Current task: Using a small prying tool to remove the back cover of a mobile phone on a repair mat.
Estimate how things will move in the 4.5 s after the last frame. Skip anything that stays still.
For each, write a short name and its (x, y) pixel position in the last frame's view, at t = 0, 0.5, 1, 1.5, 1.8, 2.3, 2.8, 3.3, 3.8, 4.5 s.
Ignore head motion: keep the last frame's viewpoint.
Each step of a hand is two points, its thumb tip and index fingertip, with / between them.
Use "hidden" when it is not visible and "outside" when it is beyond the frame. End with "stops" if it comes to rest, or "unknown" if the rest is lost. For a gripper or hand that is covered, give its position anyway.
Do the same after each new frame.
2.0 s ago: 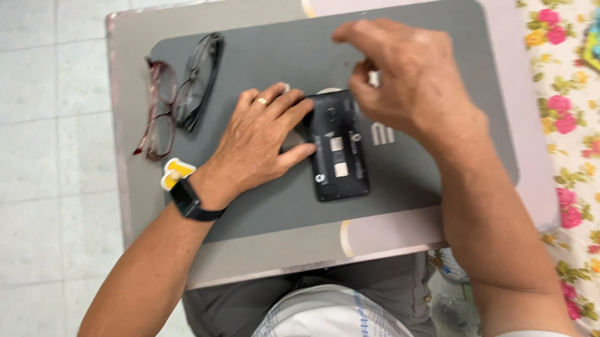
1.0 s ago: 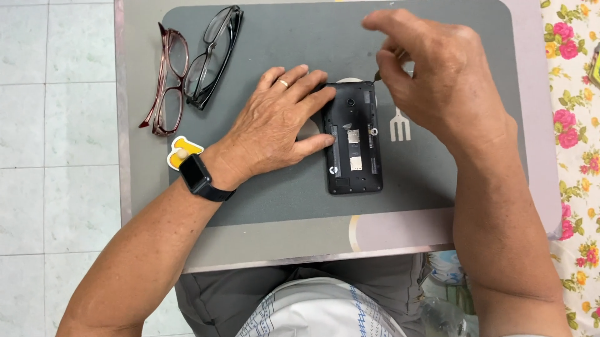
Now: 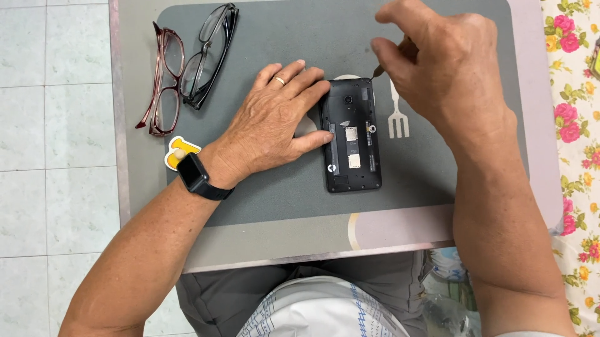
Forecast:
right hand: (382, 39)/(381, 20) (394, 51)/(376, 16) (385, 51)/(373, 21) (392, 49)/(370, 21) (383, 47)/(377, 18) (390, 50)/(366, 21) (380, 50)/(374, 19) (388, 40)/(379, 23) (397, 59)/(362, 30) (393, 54)/(370, 21)

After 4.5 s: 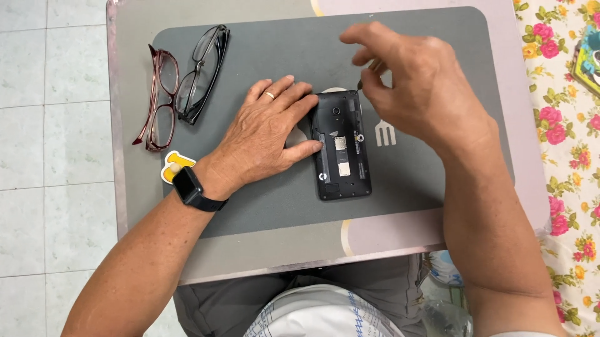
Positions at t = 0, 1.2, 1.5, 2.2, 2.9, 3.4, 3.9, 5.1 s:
small brass-colored screwdriver: (377, 66) (375, 70) (378, 63) (378, 61) (380, 64) (381, 60) (370, 106) hidden
right hand: (374, 67)/(350, 38) (366, 63)/(359, 32) (364, 61)/(358, 31) (376, 61)/(358, 33) (384, 61)/(377, 53) (385, 62)/(394, 63) (368, 103)/(383, 120) (341, 187)/(323, 187)

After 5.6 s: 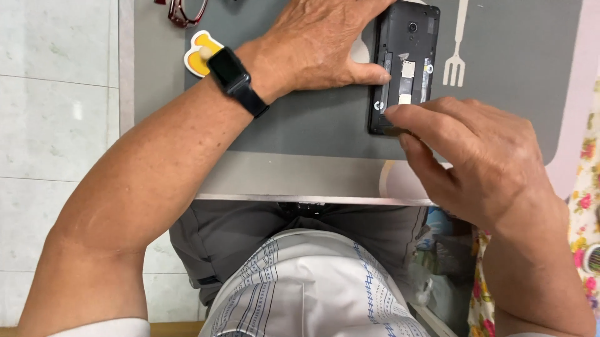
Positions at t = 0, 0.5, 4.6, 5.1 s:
small brass-colored screwdriver: (401, 132) (421, 134) (405, 130) (421, 136)
right hand: (412, 124)/(398, 114) (400, 120)/(418, 128) (406, 125)/(383, 107) (401, 117)/(384, 99)

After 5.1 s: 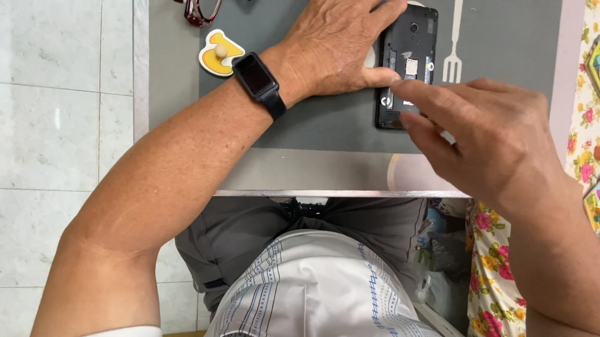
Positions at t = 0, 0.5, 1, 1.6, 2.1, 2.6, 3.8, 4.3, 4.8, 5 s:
small brass-colored screwdriver: (433, 124) (435, 122) (411, 121) (406, 121) (401, 121) (402, 122) (501, 133) (497, 130) (490, 128) (494, 125)
left hand: (396, 79)/(402, 4) (396, 78)/(403, 6) (396, 76)/(401, 7) (397, 77)/(402, 4) (397, 78)/(401, 5) (394, 75)/(402, 5) (393, 77)/(402, 8) (395, 78)/(403, 8) (393, 77)/outside (394, 79)/(380, 7)
right hand: (413, 108)/(397, 91) (411, 108)/(404, 91) (435, 106)/(398, 84) (428, 109)/(389, 83) (416, 105)/(396, 89) (415, 112)/(397, 92) (495, 117)/(515, 88) (490, 121)/(499, 90) (488, 124)/(482, 93) (481, 115)/(485, 87)

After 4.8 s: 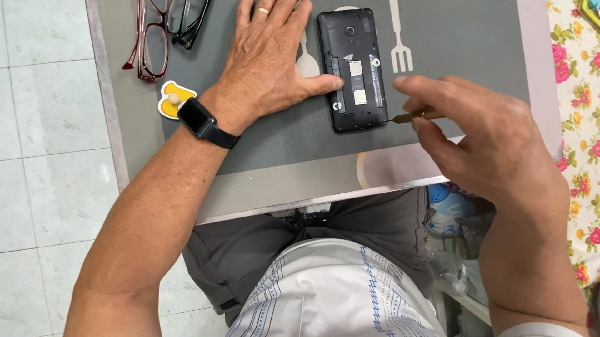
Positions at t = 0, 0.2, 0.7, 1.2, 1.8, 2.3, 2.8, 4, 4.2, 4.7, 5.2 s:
left hand: (338, 84)/(311, 12) (339, 85)/(307, 25) (338, 84)/(311, 19) (338, 83)/(317, 7) (339, 83)/(319, 3) (338, 83)/(318, 7) (337, 81)/(319, 7) (337, 81)/(319, 5) (337, 81)/(321, 3) (337, 80)/(321, 2) (336, 77)/(316, 14)
right hand: (427, 110)/(406, 84) (421, 103)/(412, 76) (420, 107)/(392, 90) (418, 103)/(396, 80) (412, 100)/(401, 82) (413, 102)/(405, 83) (417, 101)/(430, 112) (428, 106)/(410, 64) (426, 107)/(420, 53) (418, 100)/(409, 92) (414, 105)/(425, 107)

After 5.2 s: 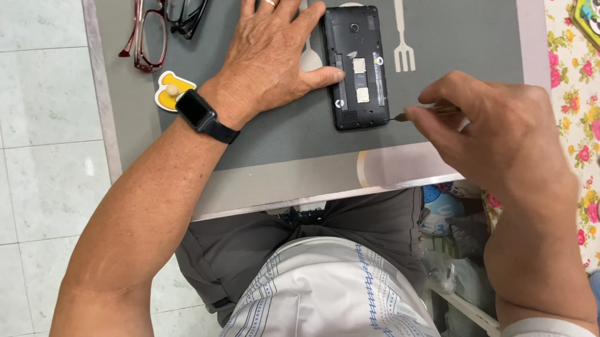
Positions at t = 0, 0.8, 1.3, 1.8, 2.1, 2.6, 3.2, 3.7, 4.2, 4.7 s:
right hand: (418, 103)/(429, 106) (430, 101)/(408, 66) (412, 98)/(409, 74) (422, 105)/(404, 83) (422, 102)/(398, 83) (413, 104)/(396, 91) (425, 99)/(408, 73) (426, 98)/(408, 71) (421, 102)/(399, 70) (415, 97)/(408, 75)

